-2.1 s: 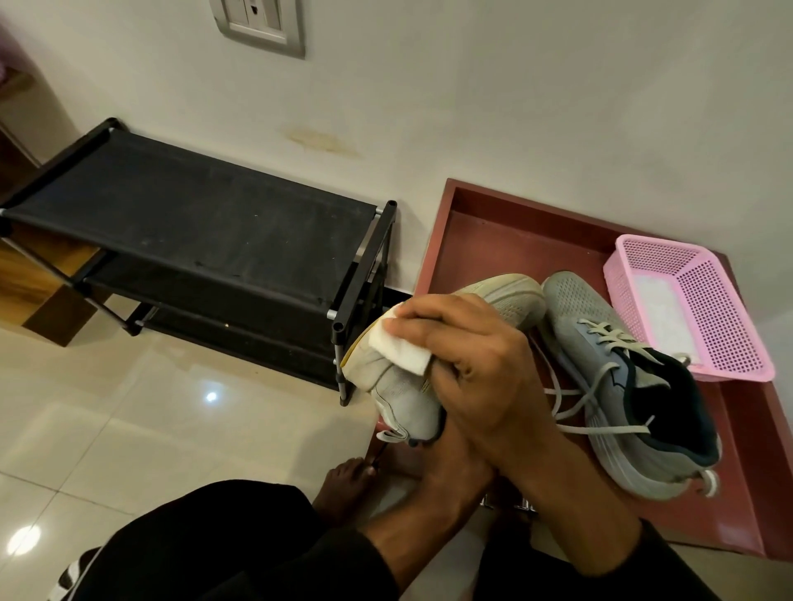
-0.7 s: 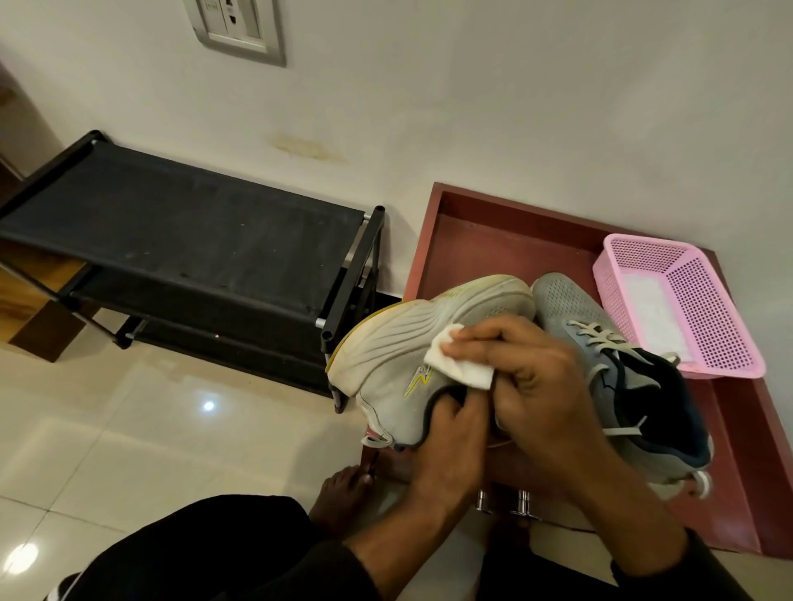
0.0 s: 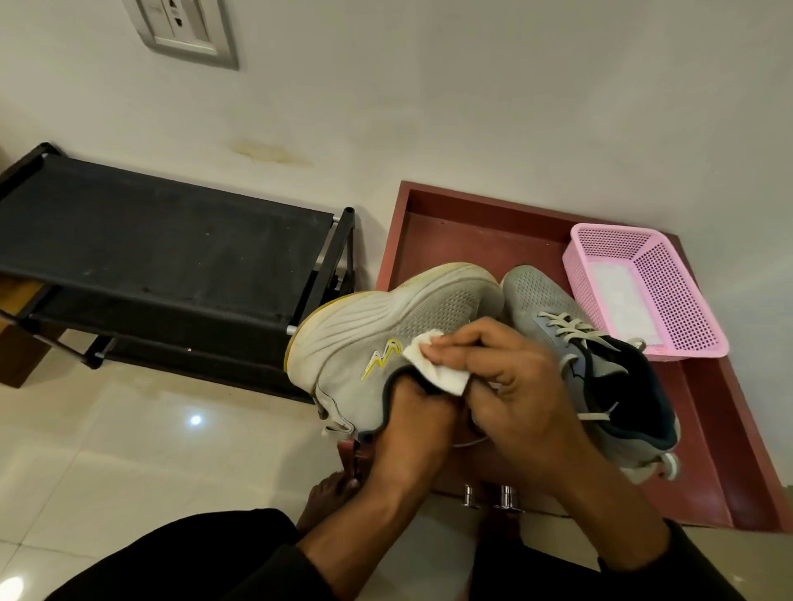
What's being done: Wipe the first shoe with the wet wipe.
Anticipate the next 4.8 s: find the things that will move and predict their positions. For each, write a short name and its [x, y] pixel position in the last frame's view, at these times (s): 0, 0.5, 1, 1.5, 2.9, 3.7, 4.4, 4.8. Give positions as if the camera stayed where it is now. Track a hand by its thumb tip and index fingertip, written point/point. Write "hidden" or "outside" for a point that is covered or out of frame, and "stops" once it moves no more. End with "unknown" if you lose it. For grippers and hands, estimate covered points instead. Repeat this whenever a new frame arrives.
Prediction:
grey sneaker with yellow logo: [394, 341] [396, 331] [389, 327] [389, 326] [386, 319] [392, 325] [405, 341] [415, 357]
folded white wet wipe: [432, 363] [460, 340] [423, 360] [465, 332] [483, 302] [465, 305] [482, 299] [479, 289]
left hand: [462, 381]/[474, 378] [425, 326]/[468, 328] [385, 317]/[447, 309] [353, 294]/[428, 286] [356, 288]/[412, 280] [427, 331]/[457, 318] [467, 371]/[492, 365] [482, 378]/[509, 394]
right hand: [463, 367]/[431, 337] [474, 349]/[454, 320] [456, 369]/[427, 336] [482, 347]/[463, 315] [491, 316]/[493, 284] [480, 315]/[470, 282] [507, 308]/[487, 272] [500, 296]/[480, 261]

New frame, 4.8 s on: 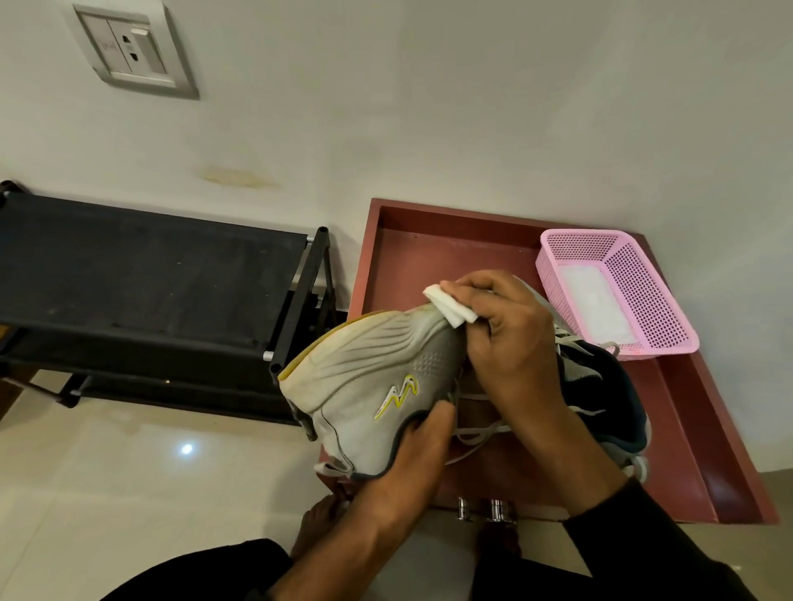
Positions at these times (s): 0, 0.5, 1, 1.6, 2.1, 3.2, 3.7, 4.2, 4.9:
grey sneaker with yellow logo: [388, 378] [377, 373] [384, 371] [377, 371] [387, 369] [375, 346] [372, 339] [368, 346] [361, 344]
folded white wet wipe: [449, 305] [420, 320] [468, 304] [429, 318] [479, 300] [483, 294] [426, 317] [496, 291] [472, 298]
left hand: [456, 394]/[484, 409] [445, 387]/[464, 413] [448, 405]/[459, 422] [442, 392]/[475, 413] [444, 393]/[469, 411] [419, 379]/[432, 363] [415, 371]/[435, 351] [410, 378]/[427, 353] [399, 368]/[404, 336]
right hand: [470, 310]/[447, 277] [454, 325]/[428, 293] [487, 312]/[470, 281] [457, 324]/[431, 295] [494, 311]/[480, 278] [506, 304]/[493, 274] [463, 321]/[444, 291] [514, 300]/[507, 269] [491, 313]/[476, 276]

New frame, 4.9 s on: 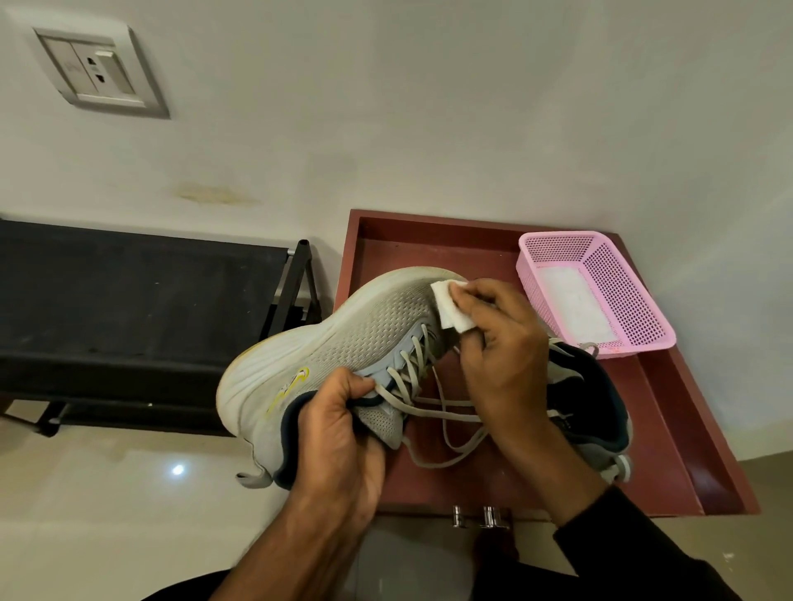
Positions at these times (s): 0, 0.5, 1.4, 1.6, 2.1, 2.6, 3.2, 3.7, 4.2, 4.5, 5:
grey sneaker with yellow logo: [341, 359] [346, 349] [350, 342] [351, 344] [352, 345] [355, 349] [350, 347] [346, 346] [356, 351] [356, 351] [361, 346]
folded white wet wipe: [451, 306] [373, 359] [405, 344] [409, 339] [426, 330] [417, 325] [413, 328] [383, 354] [398, 346] [405, 341] [353, 387]
left hand: [380, 381]/[384, 349] [397, 377]/[414, 353] [371, 327]/[422, 316] [369, 330]/[419, 316] [420, 376]/[442, 350] [430, 367]/[433, 342] [428, 364]/[412, 343] [418, 401]/[413, 382] [421, 395]/[424, 374] [387, 386]/[410, 382] [413, 411]/[407, 382]
right hand: [470, 320]/[454, 284] [400, 351]/[377, 329] [429, 346]/[401, 316] [437, 340]/[412, 308] [446, 336]/[426, 306] [425, 336]/[415, 307] [417, 337]/[408, 320] [417, 356]/[380, 326] [427, 351]/[390, 319] [434, 342]/[398, 312] [393, 361]/[342, 345]

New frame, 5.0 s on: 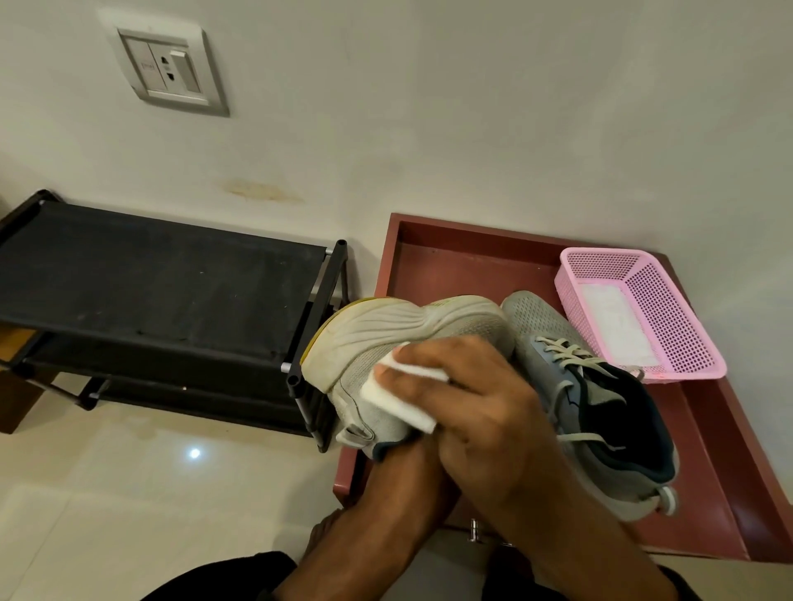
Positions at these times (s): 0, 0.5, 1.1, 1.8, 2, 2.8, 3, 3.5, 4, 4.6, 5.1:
grey sneaker with yellow logo: [399, 349] [401, 322] [418, 316] [474, 293] [474, 306] [580, 565] [526, 529] [485, 479] [508, 529] [456, 523] [478, 510]
folded white wet wipe: [399, 390] [472, 346] [476, 350] [523, 357] [526, 372] outside outside outside [554, 481] outside outside
left hand: [448, 419]/[442, 390] [463, 362]/[440, 381] [458, 325]/[434, 323] [470, 319]/[465, 264] [471, 308]/[464, 263] [569, 583]/[589, 474] [532, 578]/[533, 471] [513, 593]/[503, 478] [501, 554]/[501, 466] [433, 467]/[459, 428] [446, 446]/[482, 429]
right hand: [440, 368]/[389, 348] [490, 359]/[461, 316] [487, 365]/[461, 319] [498, 365]/[505, 321] [503, 375]/[508, 335] outside outside/[701, 587] outside/[520, 506] [608, 516]/[566, 440] outside/[520, 557] outside/[529, 552]

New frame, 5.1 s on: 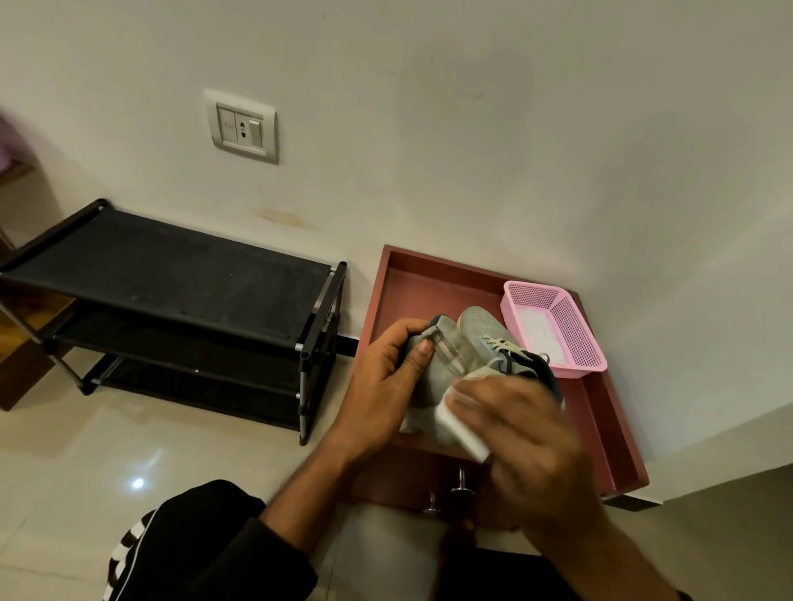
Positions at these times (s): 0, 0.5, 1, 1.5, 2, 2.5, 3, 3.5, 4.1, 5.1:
grey sneaker with yellow logo: [440, 374] [441, 372] [442, 382] [439, 392] [445, 397] [447, 377] [444, 398] [431, 399] [399, 394] [394, 397]
folded white wet wipe: [461, 427] [445, 437] [487, 373] [455, 375] [471, 413] [440, 452] [471, 441] [469, 408] [448, 395] [431, 384]
left hand: [426, 343]/[444, 335] [423, 342]/[439, 333] [424, 344]/[441, 337] [429, 352]/[444, 339] [439, 361]/[455, 350] [427, 360]/[453, 349] [427, 361]/[457, 356] [406, 353]/[436, 350] [375, 339]/[395, 359] [372, 346]/[392, 362]
right hand: [489, 402]/[462, 386] [467, 411]/[444, 394] [508, 379]/[478, 347] [478, 373]/[454, 355] [482, 408]/[461, 394] [445, 433]/[442, 423] [484, 440]/[459, 430] [477, 407]/[453, 388] [435, 392]/[433, 371] [422, 389]/[421, 368]

